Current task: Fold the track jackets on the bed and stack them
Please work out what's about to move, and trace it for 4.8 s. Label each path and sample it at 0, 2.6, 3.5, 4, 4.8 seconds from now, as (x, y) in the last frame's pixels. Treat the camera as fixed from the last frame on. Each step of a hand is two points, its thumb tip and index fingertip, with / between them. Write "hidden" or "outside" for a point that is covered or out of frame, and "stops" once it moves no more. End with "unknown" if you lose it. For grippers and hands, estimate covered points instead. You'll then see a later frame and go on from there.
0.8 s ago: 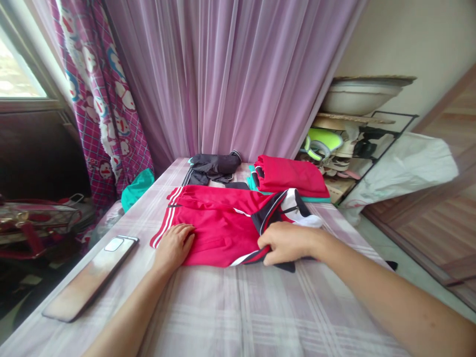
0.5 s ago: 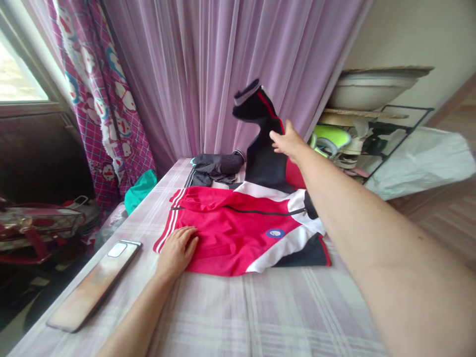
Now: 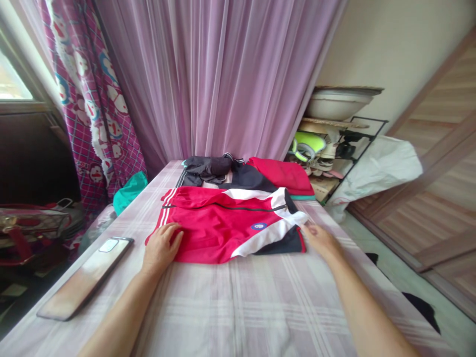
red, white and navy track jacket: (227, 223) (236, 233) (225, 227) (232, 230) (235, 231)
left hand: (181, 231)/(181, 226) (193, 256)/(197, 239) (192, 263)/(191, 241) (192, 264)/(192, 240) (190, 264)/(193, 246)
right hand: (299, 224)/(302, 231) (327, 256)/(329, 263) (279, 227)/(282, 227) (341, 199)/(340, 200) (296, 194)/(293, 195)

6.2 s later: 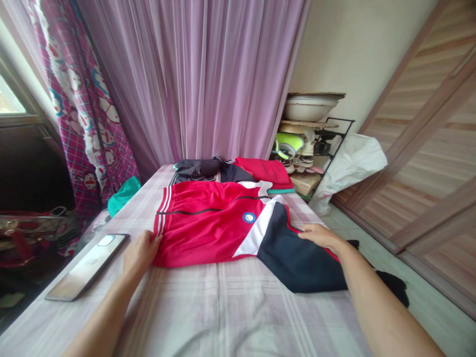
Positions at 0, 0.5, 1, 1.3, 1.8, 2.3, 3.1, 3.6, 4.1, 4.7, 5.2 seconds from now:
red, white and navy track jacket: (223, 222) (220, 226) (220, 227) (228, 227) (227, 226) (236, 225) (236, 225) (224, 229) (222, 227) (223, 231) (237, 221)
left hand: (160, 235)/(153, 241) (152, 237)/(139, 230) (151, 222)/(149, 225) (159, 222)/(156, 223) (157, 222)/(159, 223) (175, 220)/(172, 225) (179, 214)/(180, 217) (158, 214)/(153, 213) (164, 213)/(158, 220) unknown
right hand: (297, 238)/(303, 240) (297, 239)/(308, 240) (276, 208)/(279, 210) (295, 213)/(298, 214) (285, 209)/(287, 211) (298, 212)/(300, 213) (297, 215)/(299, 217) (275, 203)/(278, 202) (267, 193)/(270, 196) (261, 200)/(263, 199) unknown

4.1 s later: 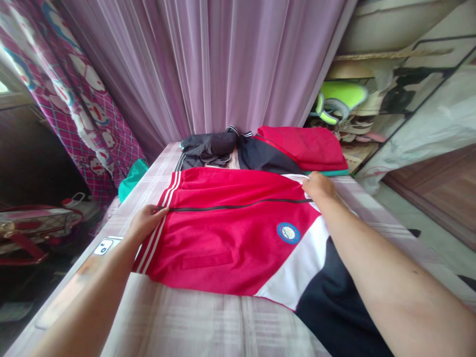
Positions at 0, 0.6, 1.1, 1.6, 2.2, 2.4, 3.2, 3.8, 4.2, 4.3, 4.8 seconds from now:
red, white and navy track jacket: (242, 224) (243, 225) (260, 216) (251, 225) (245, 223) (244, 220) (237, 225) (233, 219) (237, 224) (241, 227) (246, 240)
right hand: (304, 177)/(307, 180) (296, 189)/(296, 186) unknown

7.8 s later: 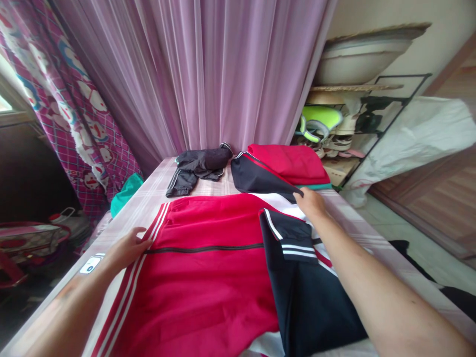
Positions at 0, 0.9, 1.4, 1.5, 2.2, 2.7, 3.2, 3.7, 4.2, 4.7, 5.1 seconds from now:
red, white and navy track jacket: (234, 268) (237, 268) (235, 273) (236, 272) (237, 278) (234, 267) (232, 273) (238, 282) (239, 288) (240, 265) (238, 266)
left hand: (153, 238)/(147, 232) (212, 250)/(211, 231) (254, 317)/(262, 298) (258, 330)/(262, 304) (304, 343)/(293, 277) (252, 315)/(258, 301) (246, 302)/(251, 270) (319, 343)/(334, 299) outside (209, 285)/(214, 266) (164, 229)/(168, 224)
right hand: (296, 193)/(297, 194) (300, 199)/(295, 199) (359, 196)/(360, 178) (344, 189)/(346, 171) (388, 191)/(378, 180) (303, 231)/(298, 228) unknown

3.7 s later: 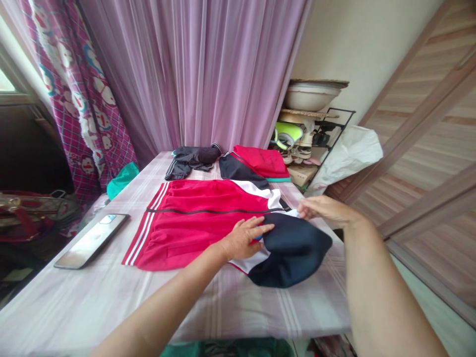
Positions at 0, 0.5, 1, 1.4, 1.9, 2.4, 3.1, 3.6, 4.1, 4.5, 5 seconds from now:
left hand: (262, 248)/(273, 228) (272, 266)/(286, 264) (200, 231)/(203, 224) (168, 197)/(169, 197) (176, 186)/(175, 181) (177, 174)/(174, 171) (146, 220)/(146, 221) (151, 235)/(140, 243) unknown
right hand: (298, 202)/(301, 211) (252, 194)/(251, 199) (262, 210)/(259, 211) (263, 195)/(261, 198) (247, 188)/(248, 182) (249, 178)/(248, 176) (250, 221)/(251, 212) (259, 221)/(260, 213) (258, 220)/(260, 211) (257, 220)/(258, 211) (253, 223)/(254, 213)

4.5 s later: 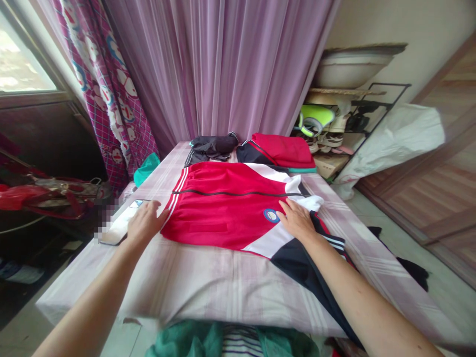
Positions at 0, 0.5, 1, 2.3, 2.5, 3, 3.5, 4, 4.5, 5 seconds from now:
left hand: (170, 209)/(164, 207) (211, 214)/(208, 202) (213, 214)/(214, 215) (205, 208)/(203, 209) (191, 185)/(192, 186) (198, 165)/(199, 163) (195, 164)/(193, 163) (188, 181)/(183, 185) (192, 182)/(182, 186) (184, 181)/(178, 181)
right hand: (278, 212)/(279, 202) (273, 214)/(274, 203) (248, 214)/(249, 201) (265, 201)/(264, 196) (267, 180)/(264, 178) (266, 166)/(267, 167) (268, 172)/(269, 168) (285, 187)/(290, 182) (294, 188)/(301, 187) (295, 181)/(299, 184)

